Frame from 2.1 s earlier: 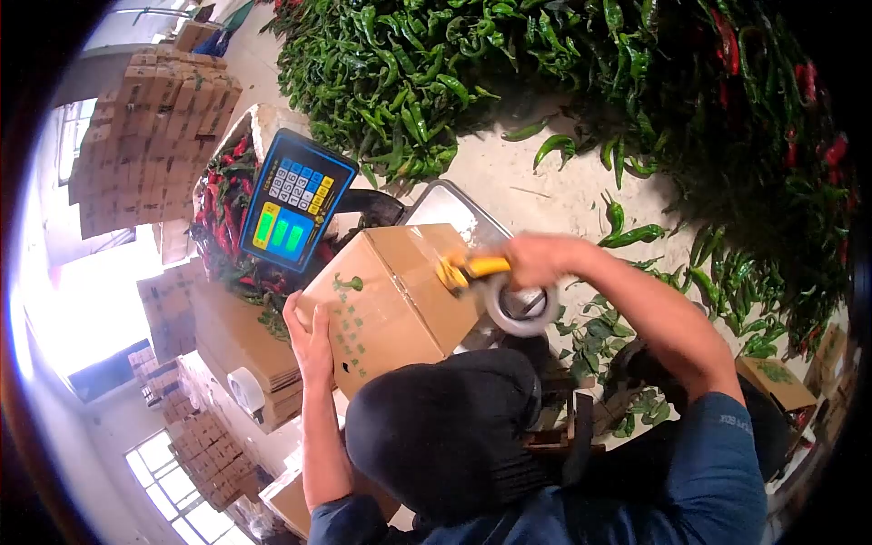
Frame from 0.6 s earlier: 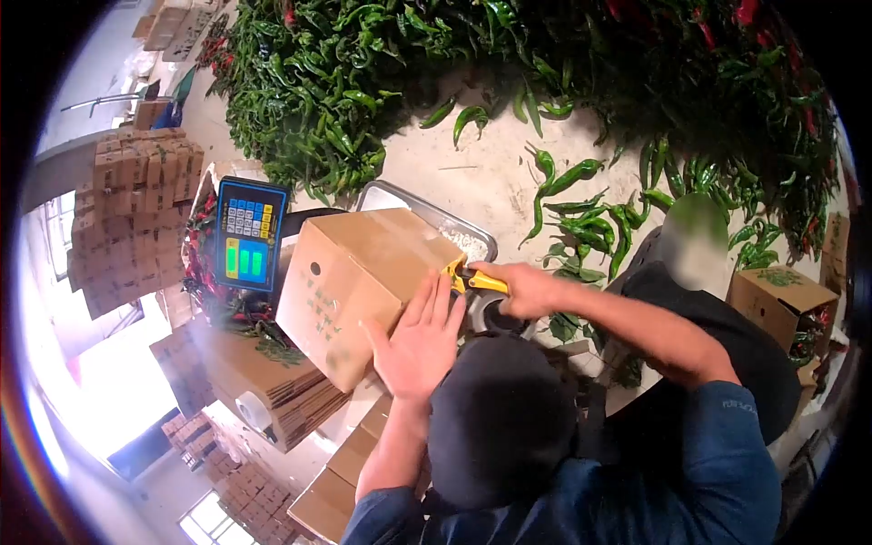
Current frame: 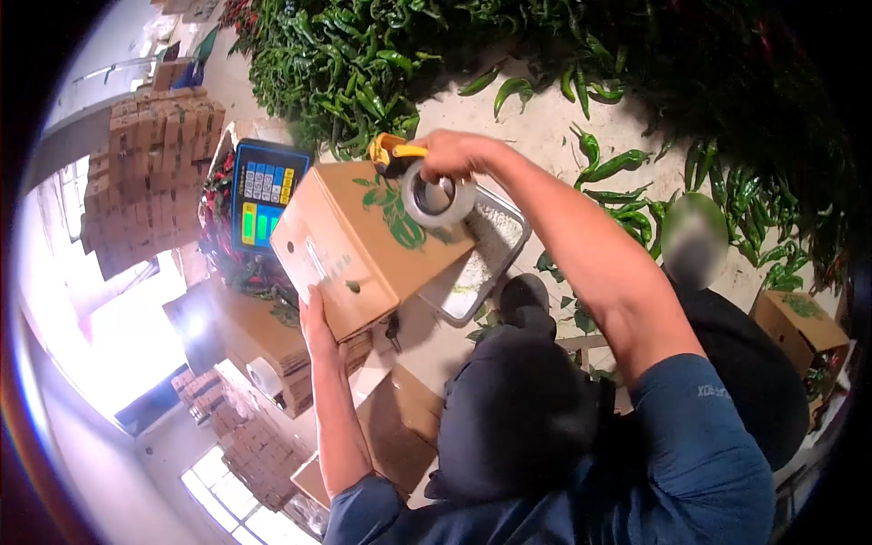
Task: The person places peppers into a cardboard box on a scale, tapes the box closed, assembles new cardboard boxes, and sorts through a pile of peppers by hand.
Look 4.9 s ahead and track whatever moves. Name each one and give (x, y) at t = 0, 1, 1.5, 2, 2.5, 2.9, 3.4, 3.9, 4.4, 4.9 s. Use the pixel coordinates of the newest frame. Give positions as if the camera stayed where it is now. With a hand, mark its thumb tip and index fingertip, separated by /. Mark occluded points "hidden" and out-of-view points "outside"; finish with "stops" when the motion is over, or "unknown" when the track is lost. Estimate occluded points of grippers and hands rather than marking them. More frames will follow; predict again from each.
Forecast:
filled cardboard box with green print: (368, 248) (382, 276) (374, 271) (347, 277) (350, 282) (356, 357) outside (313, 534) stops
yellow tape dispenser with tape roll: (420, 181) (486, 275) (482, 235) (526, 184) (488, 178) stops
left hand: (313, 287)/(316, 272) (348, 320)/(367, 304) (400, 326)/(351, 316) (353, 319)/(370, 302) (315, 308)/(314, 315) (331, 381)/(350, 372) (325, 542)/(325, 528) (366, 519)/(368, 511) (384, 516)/(385, 510) (496, 411)/(498, 402)
right hand: (434, 181)/(401, 160) (503, 288)/(474, 245) (482, 228)/(468, 234) (537, 184)/(527, 163) (459, 179)/(446, 190) (403, 233)/(422, 242) (199, 507)/(212, 484) (263, 528)/(272, 511) (279, 528)/(272, 506) (326, 338)/(314, 284)

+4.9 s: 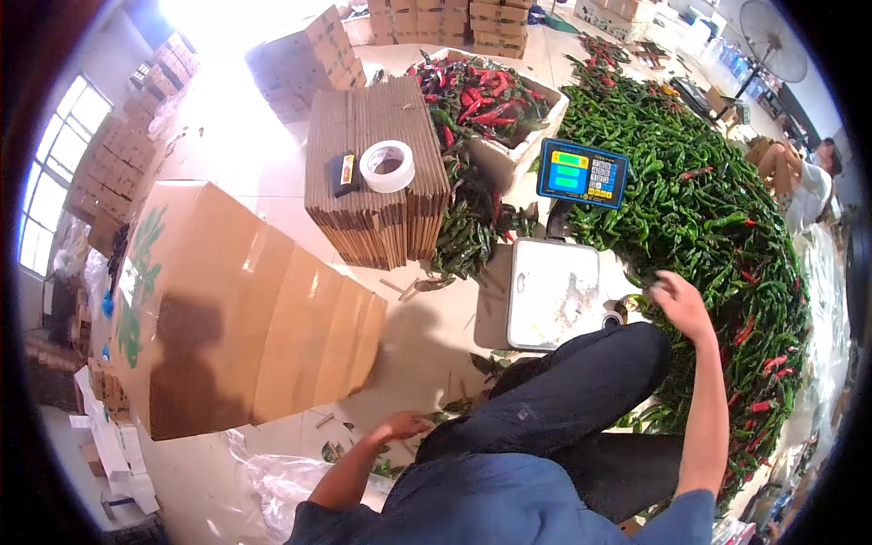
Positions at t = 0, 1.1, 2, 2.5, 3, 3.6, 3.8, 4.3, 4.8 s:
empty folding cardboard box with green print: hidden hidden (304, 160) (300, 157) outside (701, 211) (656, 256) (622, 263) (623, 266)
left hand: (425, 419)/(425, 415) (299, 217)/(293, 214) (295, 198)/(293, 207) (279, 151)/(270, 161) outside (587, 81)/(557, 57) (563, 151)/(542, 129) (549, 201)/(531, 177) (552, 215)/(537, 200)
right hand: (657, 292)/(660, 274) (638, 400)/(638, 392) (633, 406)/(635, 394) (635, 403)/(637, 390) (641, 390)/(642, 378) (770, 343)/(760, 329) (750, 326)/(725, 313) (699, 275)/(696, 278) (698, 268)/(689, 273)

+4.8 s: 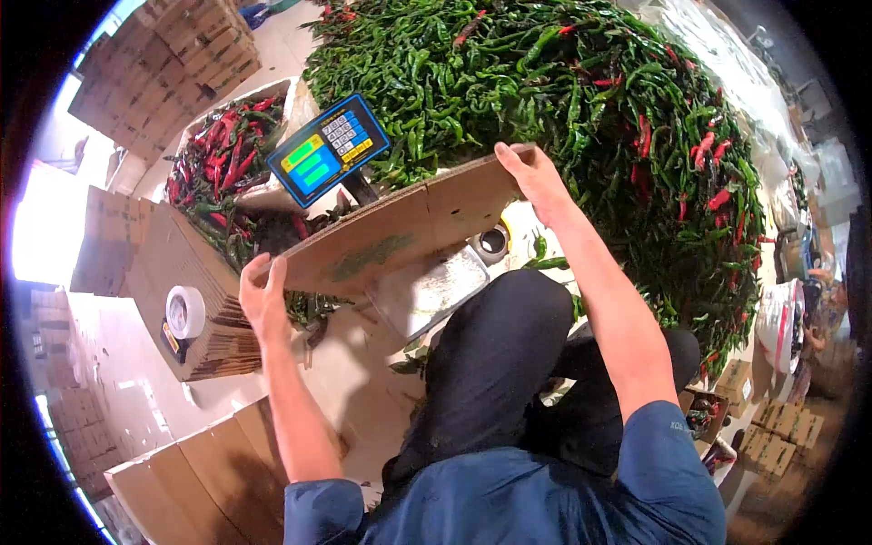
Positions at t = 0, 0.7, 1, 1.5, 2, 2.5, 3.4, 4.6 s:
yellow tape dispenser with tape roll: (493, 240) (497, 226) (498, 230) (483, 185) (497, 239) (507, 243) (497, 228) (429, 178)
empty folding cardboard box with green print: (395, 232) (417, 181) (433, 188) (409, 196) (452, 195) (447, 197) (437, 211) (419, 181)
left hand: (283, 258)/(267, 253) (368, 237)/(363, 225) (404, 141)/(395, 134) (363, 174)/(357, 160) (418, 181)/(383, 145) (432, 166)/(392, 140) (413, 148)/(399, 110) (401, 149)/(384, 106)
right hand: (498, 148)/(505, 151) (498, 239)/(513, 233) (505, 240)/(511, 235) (491, 206)/(491, 196) (499, 252)/(495, 239) (508, 254)/(502, 238) (502, 238)/(497, 219) (439, 180)/(418, 166)

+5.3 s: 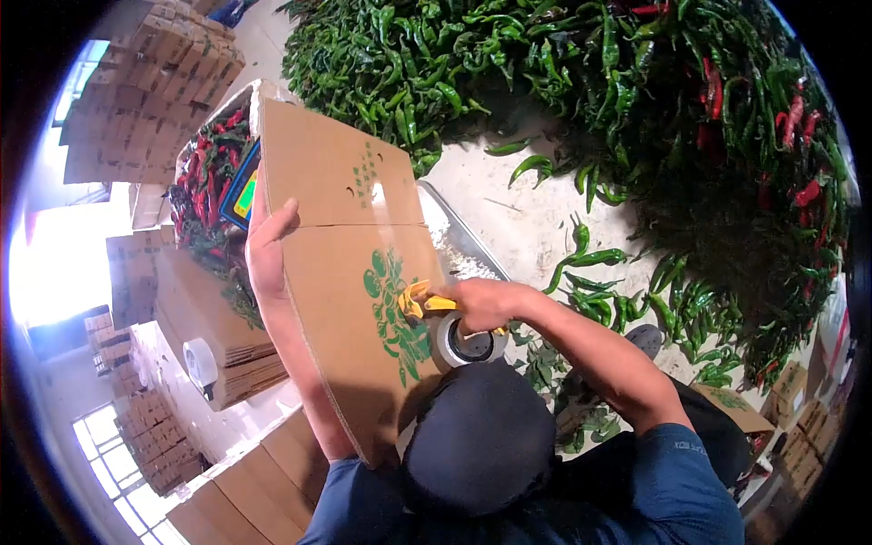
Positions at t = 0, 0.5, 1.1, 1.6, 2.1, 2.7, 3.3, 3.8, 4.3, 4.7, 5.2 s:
yellow tape dispenser with tape roll: (454, 323) (469, 313) (499, 301) (518, 234) stops
empty folding cardboard box with green print: (352, 266) (360, 260) (358, 239) (356, 252) (348, 262) (372, 272) (384, 261) (368, 346) (341, 310) (367, 305) (385, 286)
left hand: (295, 200)/(284, 148) (305, 190)/(298, 148) (308, 187)/(307, 147) (295, 190)/(309, 161) (278, 215)/(289, 176) (284, 165)/(336, 148) (349, 198)/(341, 154) (273, 345)/(270, 319) (224, 290)/(240, 277) (273, 300)/(270, 293) (347, 366)/(325, 347)
right hand: (466, 334)/(431, 302) (483, 311)/(435, 301) (514, 299)/(477, 298) (440, 186)/(455, 167) (411, 289)/(417, 267) (327, 90)/(399, 23) (394, 104)/(386, 57) (433, 255)/(377, 193) (390, 257)/(413, 157) (398, 262)/(425, 177) (418, 248)/(439, 166)

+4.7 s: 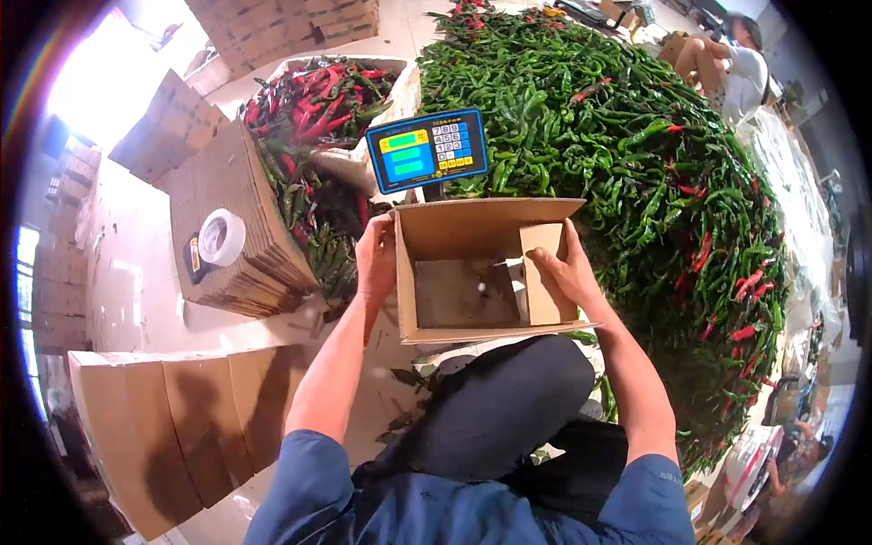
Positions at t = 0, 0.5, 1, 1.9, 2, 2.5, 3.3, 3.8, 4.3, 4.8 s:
yellow tape dispenser with tape roll: (540, 291) (540, 291) (540, 291) (540, 291) (540, 291) (540, 291) (540, 291) (540, 291) (588, 280) (524, 248)
empty folding cardboard box with green print: (486, 270) (487, 267) (492, 282) (477, 273) (475, 275) (484, 262) (473, 268) (454, 275) (517, 282) (500, 295)
left hand: (395, 227)/(394, 220) (377, 324)/(365, 298) (475, 247)/(488, 214) (420, 270)/(391, 229) (426, 273)/(408, 246) (435, 250)/(407, 212) (427, 247)/(409, 214) (401, 250)/(390, 222) (574, 230)/(566, 193) (585, 250)/(577, 237)
right hand: (537, 252)/(561, 218) (537, 253)/(565, 217) (547, 256)/(566, 223) (537, 242)/(572, 218) (542, 238)/(563, 222) (555, 236)/(550, 232) (559, 239)/(556, 233) (558, 276)/(562, 274) (594, 285)/(596, 283) (544, 267)/(558, 252)

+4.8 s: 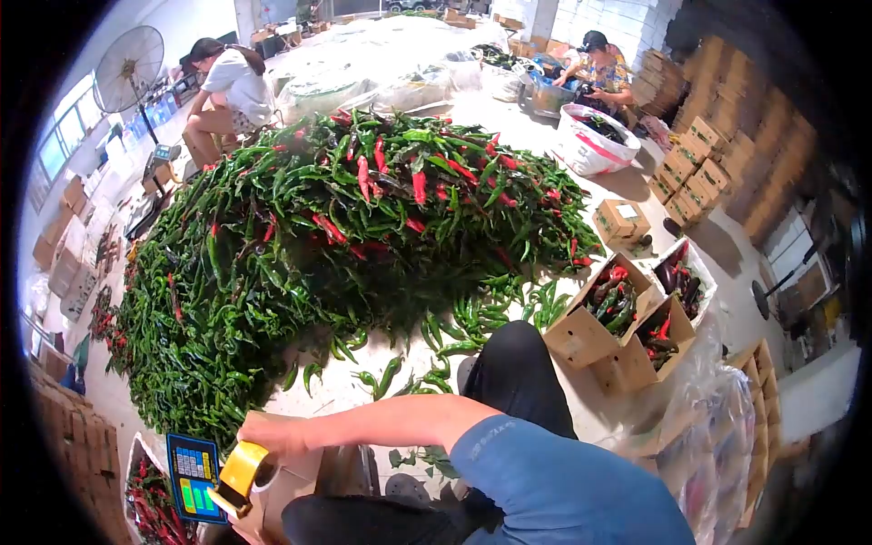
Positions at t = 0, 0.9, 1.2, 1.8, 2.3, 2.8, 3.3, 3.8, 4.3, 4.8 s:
yellow tape dispenser with tape roll: (245, 477) (250, 466) (247, 466) (252, 460) (259, 465) (261, 461) (263, 460) (262, 467) (253, 484) (263, 397)
empty folding cardboard box with green print: (302, 480) (290, 476) (290, 476) (290, 476) (290, 476) (290, 476) (290, 476) (266, 507) (269, 494) (269, 490)
left hand: (243, 438)/(243, 427) (224, 512)/(238, 504) (227, 507)/(229, 497) outside outside (282, 528)/(289, 524) (244, 538)/(227, 526) (284, 540)/(230, 528) (281, 536)/(242, 519) (282, 537)/(242, 519)
right hand: (263, 463)/(250, 451) (269, 453)/(241, 437) (264, 452)/(237, 435) (276, 446)/(250, 432) (277, 454)/(256, 432) (278, 450)/(257, 433) (278, 445)/(264, 436) (275, 453)/(258, 441) (259, 456)/(233, 444) (282, 343)/(237, 363)

